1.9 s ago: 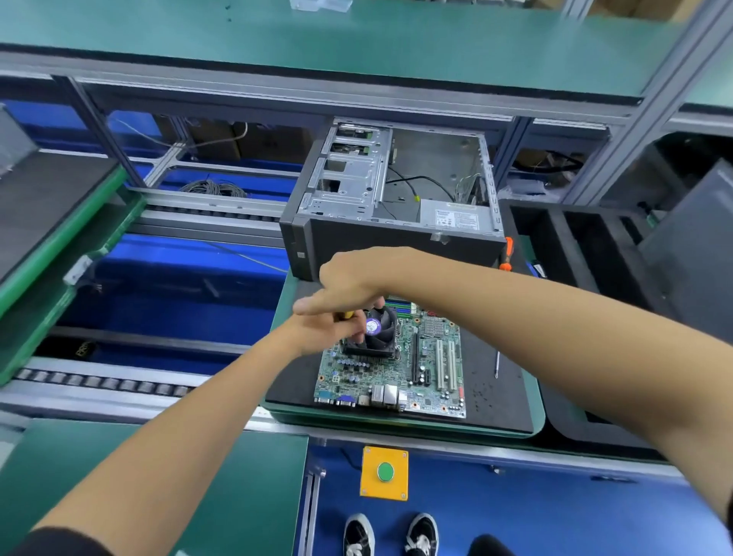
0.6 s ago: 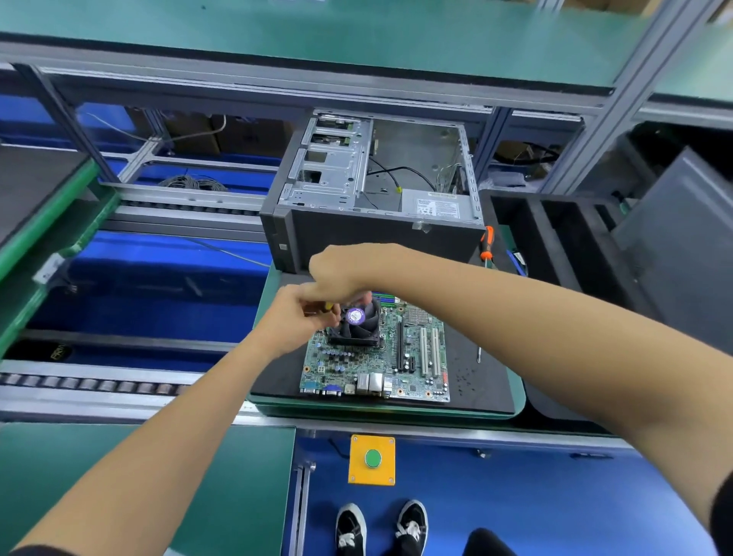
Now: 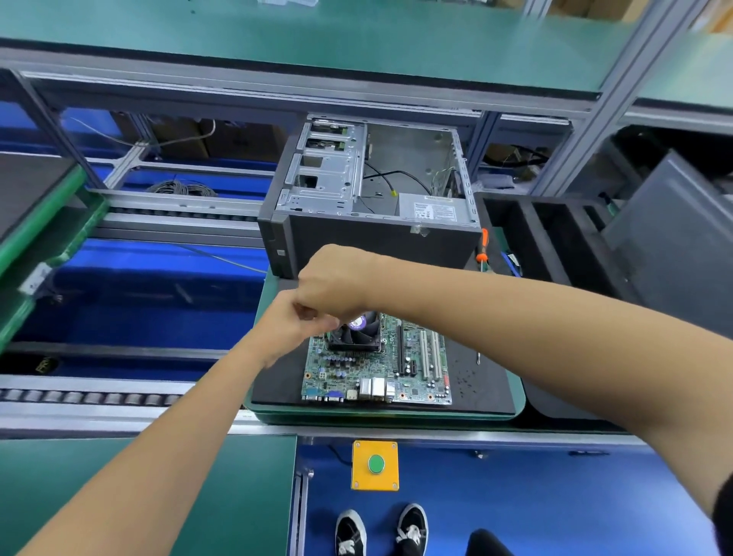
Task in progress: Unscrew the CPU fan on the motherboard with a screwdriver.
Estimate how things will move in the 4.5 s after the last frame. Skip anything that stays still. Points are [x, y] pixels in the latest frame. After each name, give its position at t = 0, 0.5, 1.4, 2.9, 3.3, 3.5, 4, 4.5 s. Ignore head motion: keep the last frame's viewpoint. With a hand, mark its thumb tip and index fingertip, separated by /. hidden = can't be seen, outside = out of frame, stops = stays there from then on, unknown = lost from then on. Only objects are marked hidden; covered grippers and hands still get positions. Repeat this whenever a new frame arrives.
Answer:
yellow-handled screwdriver: hidden hidden hidden hidden hidden hidden [345, 254] [380, 236]
black CPU fan: [356, 327] [356, 327] [356, 327] [356, 327] [356, 327] [359, 323] [368, 298] [383, 290]
left hand: [335, 322]/[338, 307] [324, 318]/[337, 315] [332, 321]/[340, 326] unknown
right hand: [329, 299]/[332, 299] [317, 302]/[338, 313] [313, 299]/[337, 312] unknown

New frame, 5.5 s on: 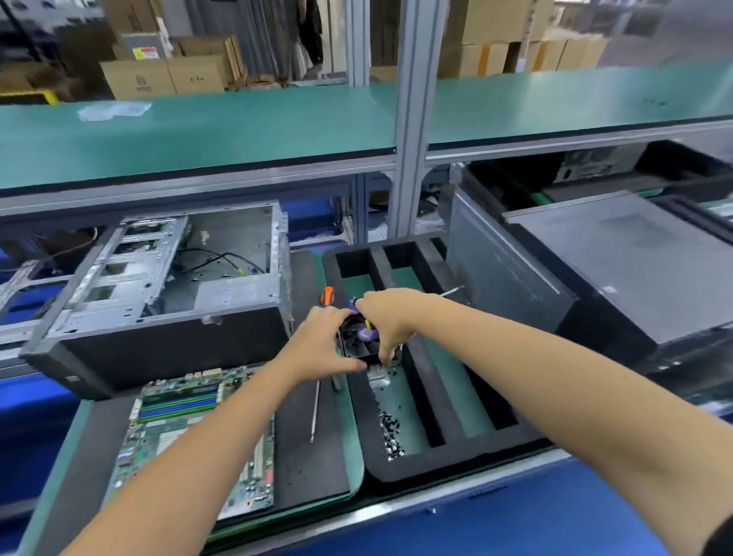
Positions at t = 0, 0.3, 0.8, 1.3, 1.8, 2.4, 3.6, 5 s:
yellow-handled screwdriver: [401, 311] [430, 286] [437, 259] [438, 257] [440, 255] [438, 248] [434, 234] [435, 265]
black CPU fan: [363, 337] [386, 308] [393, 268] [397, 256] [402, 254] [401, 255] [399, 242] [402, 271]
left hand: [367, 364]/[360, 326] [395, 330]/[380, 290] [402, 283]/[389, 247] [406, 266]/[396, 241] [409, 260]/[404, 244] [413, 268]/[402, 245] [422, 252]/[391, 241] [415, 281]/[398, 265]
right hand: [384, 360]/[371, 317] [413, 322]/[397, 289] [411, 274]/[400, 247] [406, 255]/[404, 237] [409, 257]/[409, 238] [412, 257]/[406, 238] [409, 249]/[409, 237] [408, 269]/[403, 258]

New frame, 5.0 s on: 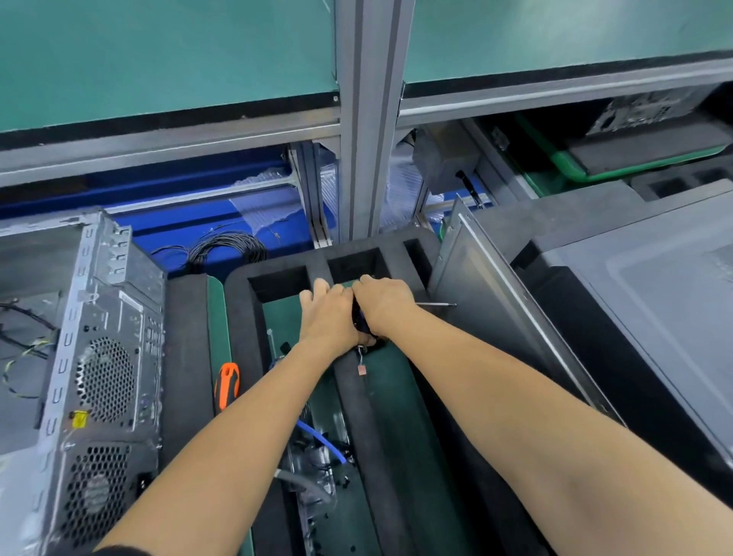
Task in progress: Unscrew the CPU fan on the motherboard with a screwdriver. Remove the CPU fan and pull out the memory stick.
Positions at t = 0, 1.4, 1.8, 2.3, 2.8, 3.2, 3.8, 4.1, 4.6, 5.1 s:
yellow-handled screwdriver: [412, 305] [225, 471] outside outside outside outside outside stops
left hand: [380, 339]/[354, 306] [237, 426]/[240, 411] outside outside outside outside outside outside outside outside
right hand: [370, 313]/[363, 288] [256, 421]/[260, 432] outside outside outside outside outside outside outside outside

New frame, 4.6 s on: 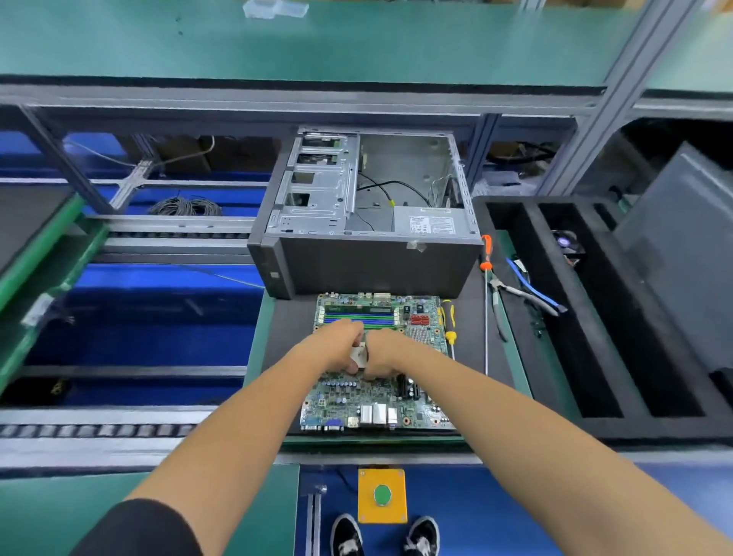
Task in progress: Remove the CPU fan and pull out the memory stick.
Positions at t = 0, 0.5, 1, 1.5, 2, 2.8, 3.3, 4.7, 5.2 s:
square silver CPU chip: [359, 355] [359, 355] [359, 355] [359, 355] [359, 355] [358, 356] [357, 356] [351, 320] [446, 304]
left hand: [351, 367]/[354, 342] [348, 366]/[355, 347] [359, 369]/[356, 343] [363, 368]/[357, 343] [366, 361]/[356, 346] [369, 363]/[361, 349] [362, 367]/[359, 347] [365, 331]/[370, 306] [462, 321]/[450, 299]
right hand: [365, 369]/[368, 358] [357, 347]/[373, 348] [376, 325]/[383, 332] [380, 324]/[381, 329] [377, 325]/[382, 332] [379, 328]/[384, 341] [374, 326]/[388, 336] [373, 341]/[376, 340] [470, 307]/[459, 314]

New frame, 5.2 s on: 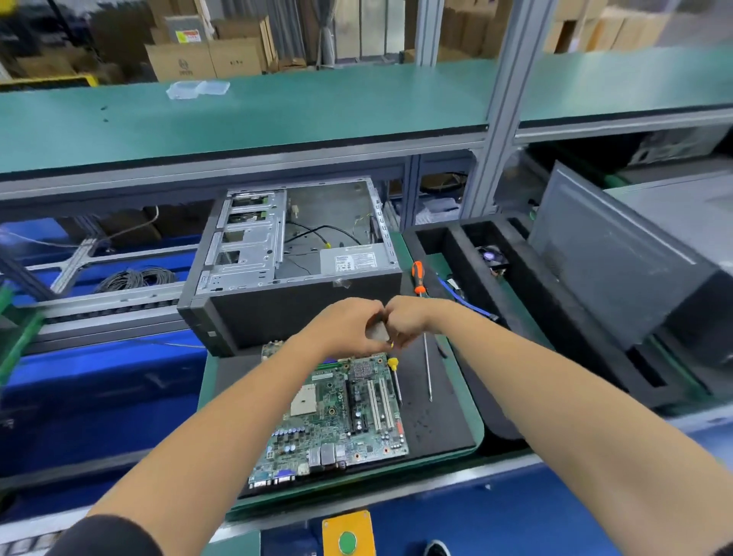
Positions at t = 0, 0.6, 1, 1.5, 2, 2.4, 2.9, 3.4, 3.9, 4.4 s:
square silver CPU chip: [378, 331] [458, 314] [457, 323] stops
left hand: [390, 344]/[377, 326] [465, 319]/[455, 305] [461, 326]/[459, 313] [462, 330]/[454, 314] [424, 335]/[408, 330] [315, 352]/[312, 354] [261, 344]/[260, 351] [262, 357]/[264, 355] stops
right hand: [400, 330]/[389, 338] [467, 310]/[472, 315] [468, 318]/[471, 322] [467, 312]/[471, 310] [421, 328]/[424, 331] [349, 347]/[352, 344] [341, 339]/[346, 341] [344, 339]/[342, 341] [347, 341]/[343, 336] [336, 337]/[340, 345]

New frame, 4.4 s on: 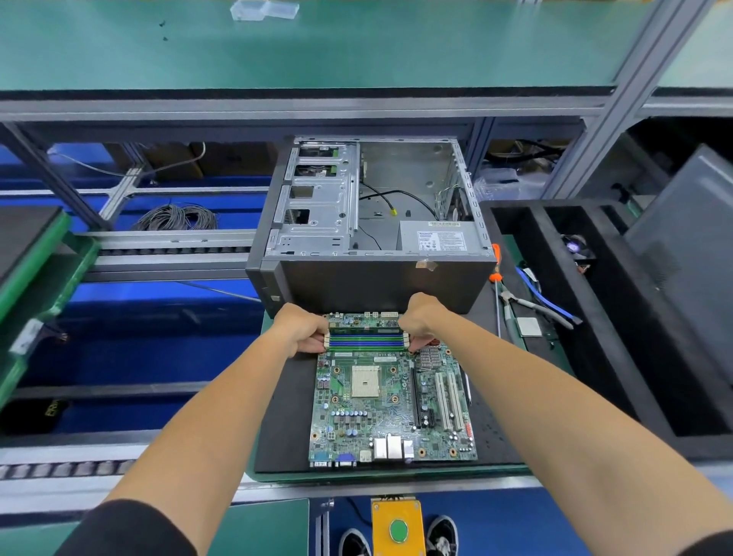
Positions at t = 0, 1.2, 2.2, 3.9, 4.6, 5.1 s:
green memory stick: [366, 331] [368, 326] [399, 328] [515, 264] [499, 260] [515, 264]
left hand: [325, 332]/[324, 332] [342, 317]/[345, 316] [395, 329]/[400, 322] [528, 265]/[525, 254] [521, 262]/[526, 265] [539, 293]/[536, 292]
right hand: [403, 322]/[409, 332] [401, 320]/[403, 316] [409, 334]/[409, 329] [540, 253]/[540, 253] [529, 254]/[524, 258] [552, 290]/[558, 295]

